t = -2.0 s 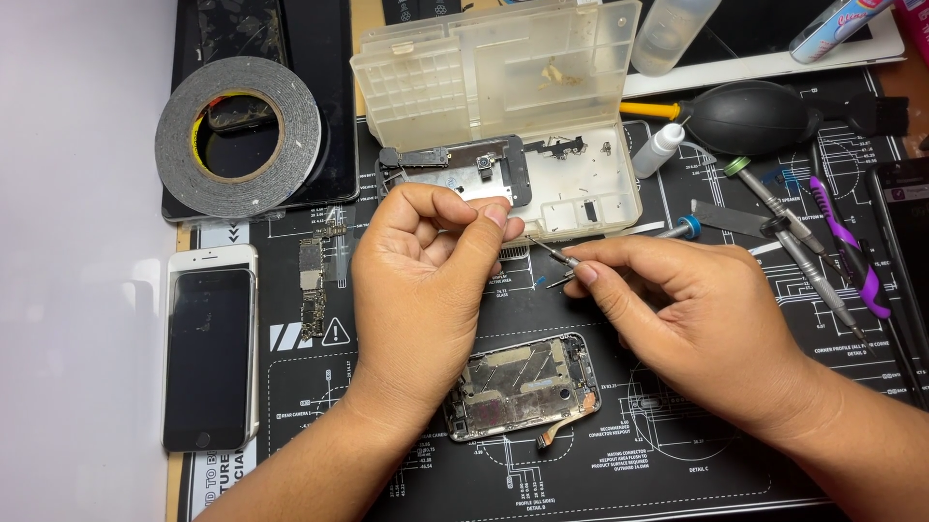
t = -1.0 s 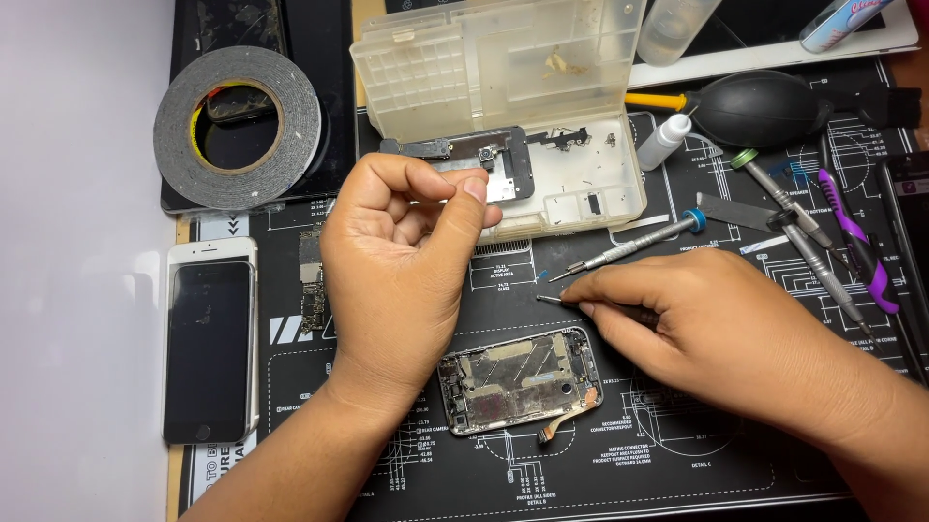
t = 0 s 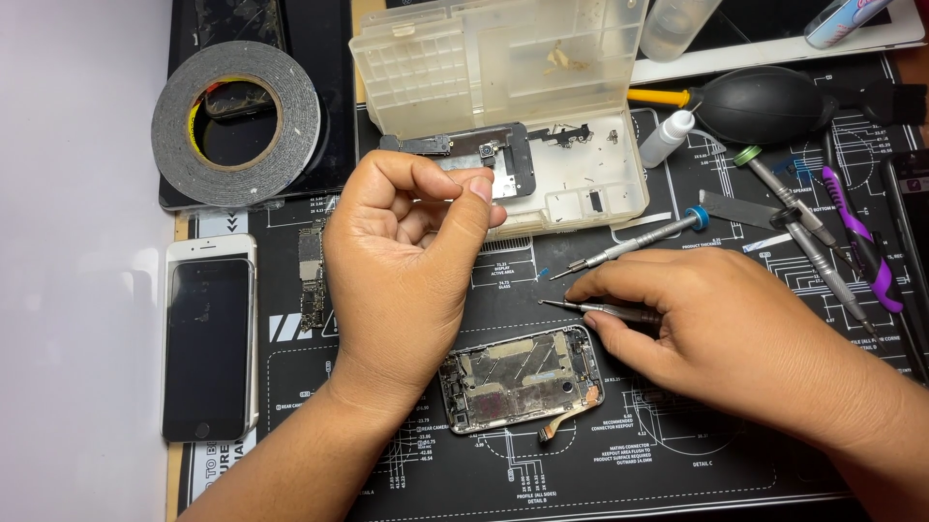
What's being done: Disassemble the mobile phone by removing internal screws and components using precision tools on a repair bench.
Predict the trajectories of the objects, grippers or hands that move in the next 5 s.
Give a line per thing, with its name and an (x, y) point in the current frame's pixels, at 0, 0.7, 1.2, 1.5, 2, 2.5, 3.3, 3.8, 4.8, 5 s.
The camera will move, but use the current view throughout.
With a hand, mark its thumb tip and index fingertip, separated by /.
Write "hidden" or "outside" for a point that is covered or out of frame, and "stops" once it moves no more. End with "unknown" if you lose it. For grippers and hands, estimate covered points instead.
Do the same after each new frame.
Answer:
silver precision screwdriver: (613, 310) (614, 311) (618, 308) (625, 312) (630, 308) (629, 308) (632, 307) (593, 308) stops
left hand: (484, 182)/(452, 194) (487, 185)/(451, 195) (510, 302)/(527, 289) (508, 302)/(536, 289) (507, 308)/(535, 307) (510, 305)/(538, 293) (508, 296)/(533, 289) (508, 301)/(540, 286) (515, 307)/(547, 295) (518, 309)/(547, 296)
right hand: (595, 322)/(570, 298) (603, 327)/(576, 310) (608, 320)/(586, 307) (608, 317)/(573, 312) (617, 318)/(597, 318) (618, 318)/(598, 318) (620, 313)/(596, 311) (600, 299)/(596, 316) (600, 297)/(605, 314) (601, 299)/(603, 315)

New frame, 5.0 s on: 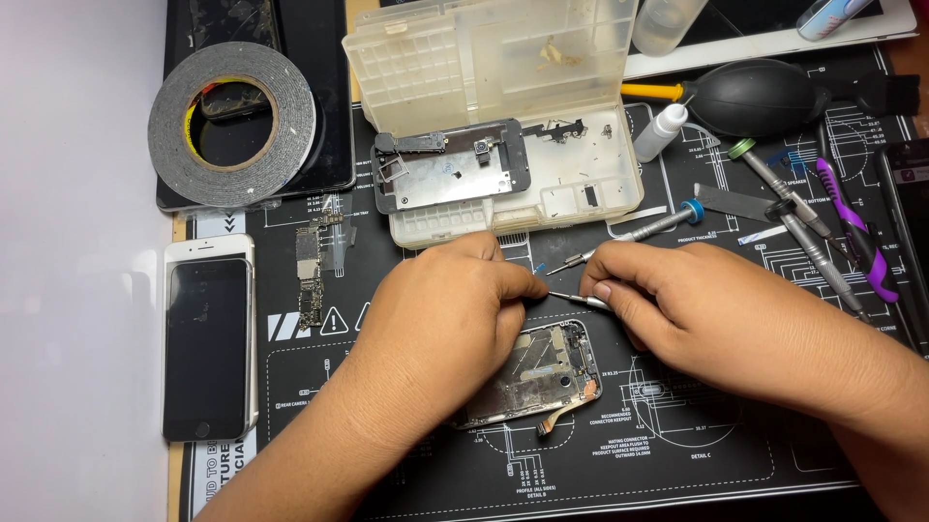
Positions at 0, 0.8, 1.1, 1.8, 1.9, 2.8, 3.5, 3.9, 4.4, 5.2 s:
silver precision screwdriver: (592, 302) (593, 302) (594, 302) (580, 297) (578, 297) (568, 297) (557, 293) (583, 261) (604, 266) (612, 269)
left hand: (514, 304)/(543, 291) (511, 304)/(546, 291) (510, 297)/(544, 284) (506, 286)/(525, 277) (506, 281)/(524, 276) (509, 282)/(524, 276) (509, 279)/(528, 273) (532, 246)/(545, 228) (567, 251)/(553, 224) (571, 257)/(564, 219)
right hand: (596, 293)/(599, 310) (594, 292)/(597, 310) (596, 293)/(596, 308) (589, 289)/(571, 297) (587, 289)/(569, 297) (577, 294)/(566, 294) (570, 301)/(569, 297) (592, 273)/(575, 261) (610, 285)/(589, 260) (619, 289)/(600, 258)

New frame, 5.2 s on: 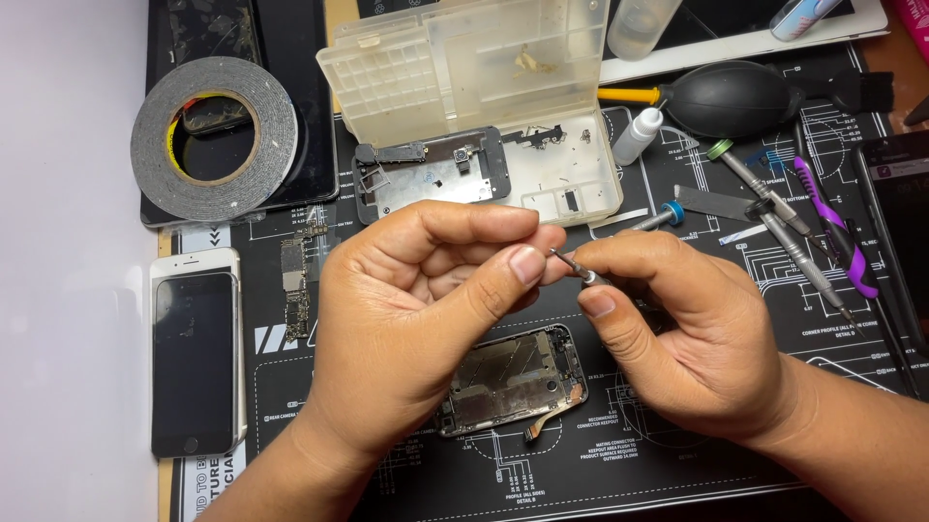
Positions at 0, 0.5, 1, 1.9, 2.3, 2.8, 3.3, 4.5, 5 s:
silver precision screwdriver: (586, 276) (622, 253) (622, 255) (612, 256) (602, 282) (596, 278) (594, 287) (548, 269) (546, 269)
opened phone chassis with flex cable: (508, 380) (509, 377) (512, 378) (510, 317) (495, 308) (499, 312) (505, 308) (509, 313) (510, 314)
left hand: (539, 268)/(532, 230) (492, 342)/(479, 327) (482, 333)/(475, 346) (515, 289)/(515, 299) (493, 269)/(505, 277) (495, 276)/(498, 286) (501, 272)/(510, 279) stops
right hand: (594, 296)/(575, 265) (629, 273)/(609, 238) (632, 273)/(607, 242) (621, 272)/(594, 239) (575, 279)/(558, 244) (554, 292)/(563, 247) (569, 279)/(551, 252) (568, 287)/(553, 266) (569, 289)/(555, 264)

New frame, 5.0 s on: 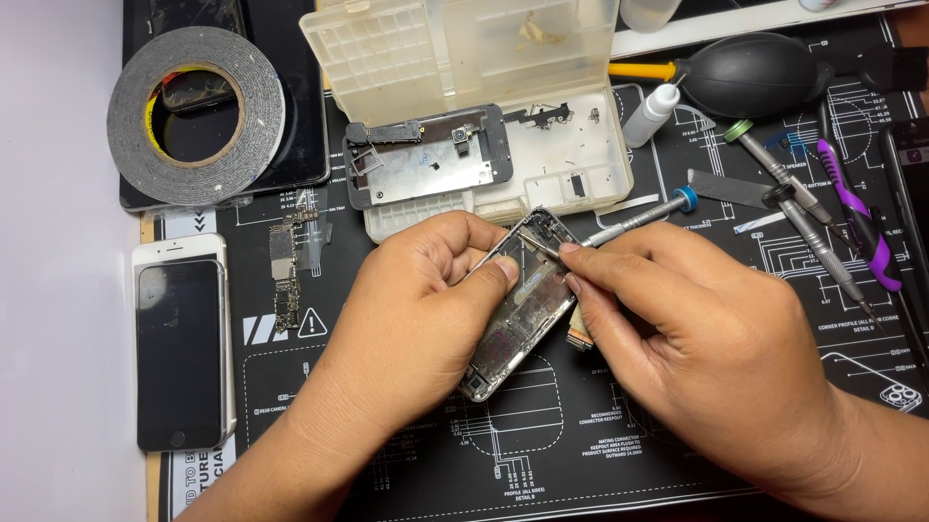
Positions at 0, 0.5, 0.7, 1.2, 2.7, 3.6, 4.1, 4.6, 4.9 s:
silver precision screwdriver: (557, 258) (557, 257) (559, 259) (593, 282) (568, 269) stops
opened phone chassis with flex cable: (517, 304) (519, 306) (520, 308) (524, 309) (529, 308) (530, 308) (533, 309) stops
left hand: (511, 264)/(524, 268) (516, 266)/(525, 270) (516, 269)/(525, 276) (516, 268)/(519, 278) (519, 265)/(532, 270) (520, 268)/(532, 269) (522, 271)/(537, 266) (520, 269)/(548, 218) (534, 251)/(550, 224)
right hand: (581, 280)/(567, 254) (584, 284)/(566, 251) (582, 286)/(568, 253) (571, 282)/(582, 278) (586, 290)/(583, 279) (590, 284)/(586, 276) (582, 283)/(586, 276) (583, 282)/(594, 278) (583, 280)/(594, 280)

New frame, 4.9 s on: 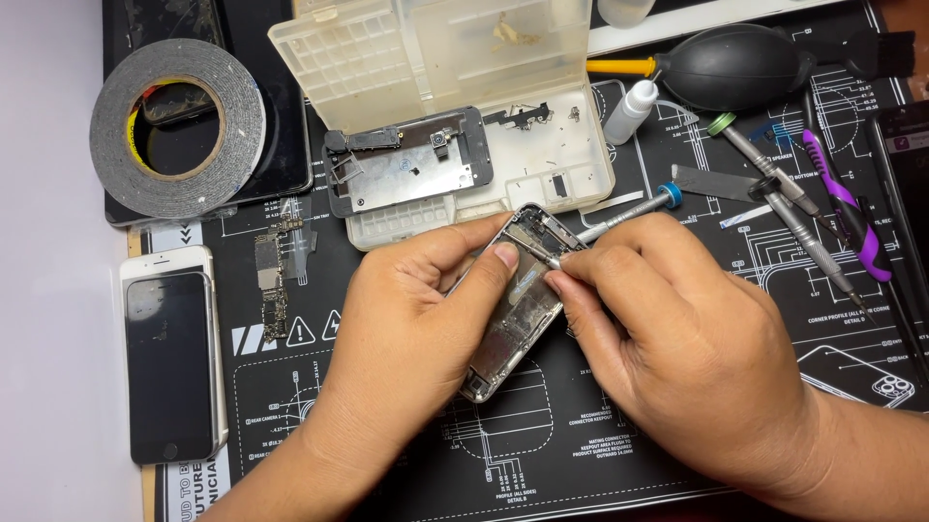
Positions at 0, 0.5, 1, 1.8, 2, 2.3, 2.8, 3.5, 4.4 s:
silver precision screwdriver: (550, 261) (548, 260) (549, 259) (550, 262) (552, 262) (552, 260) (552, 257) (547, 259) (570, 271)
right hand: (562, 275)/(573, 275) (567, 277)/(571, 273) (564, 273)/(569, 270) (566, 275)/(572, 272) (566, 275)/(576, 271) (567, 271)/(574, 268) (565, 272)/(575, 268) (573, 287)/(564, 268) (574, 274)/(576, 240)

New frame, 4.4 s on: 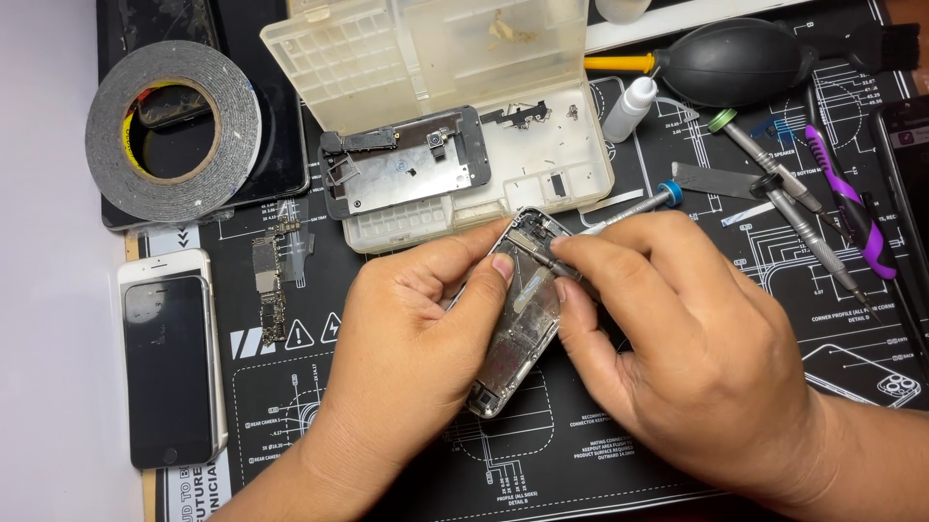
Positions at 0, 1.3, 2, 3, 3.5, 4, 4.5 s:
silver precision screwdriver: (563, 271) (568, 280) (544, 265) stops
right hand: (567, 273)/(568, 239) (560, 285)/(564, 251) (567, 278)/(562, 255) (575, 282)/(557, 263) (580, 279)/(565, 258) (569, 276)/(568, 267) (569, 282)/(568, 270)

